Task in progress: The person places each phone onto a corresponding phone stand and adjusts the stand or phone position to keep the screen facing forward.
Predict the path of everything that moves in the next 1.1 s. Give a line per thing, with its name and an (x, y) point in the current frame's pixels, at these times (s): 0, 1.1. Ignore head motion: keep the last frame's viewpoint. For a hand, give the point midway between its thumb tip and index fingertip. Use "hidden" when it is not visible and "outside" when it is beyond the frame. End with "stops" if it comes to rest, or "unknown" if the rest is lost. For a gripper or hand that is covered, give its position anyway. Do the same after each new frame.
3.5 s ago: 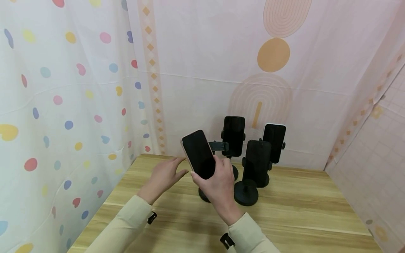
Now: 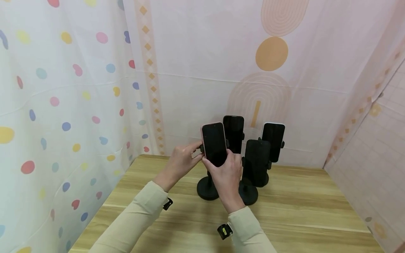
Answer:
right hand: (205, 153) (212, 140)

